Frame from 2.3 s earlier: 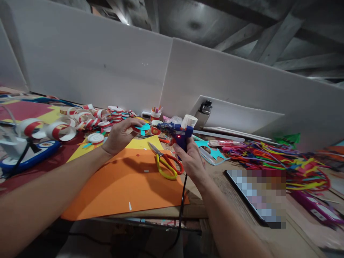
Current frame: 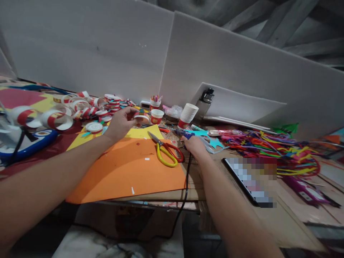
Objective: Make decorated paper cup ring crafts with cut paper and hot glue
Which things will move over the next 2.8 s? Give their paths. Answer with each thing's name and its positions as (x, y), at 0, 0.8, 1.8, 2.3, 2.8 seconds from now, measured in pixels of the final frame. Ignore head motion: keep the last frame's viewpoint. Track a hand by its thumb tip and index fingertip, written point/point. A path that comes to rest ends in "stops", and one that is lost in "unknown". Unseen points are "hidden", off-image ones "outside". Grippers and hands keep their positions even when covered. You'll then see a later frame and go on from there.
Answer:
paper cup ring with teal paper decoration: (141, 118) (141, 119) (146, 124) (151, 132) (151, 132)
left hand: (145, 119)/(140, 115) (144, 121)/(142, 116) (149, 127)/(147, 122) (153, 134)/(151, 130) (152, 135)/(153, 131)

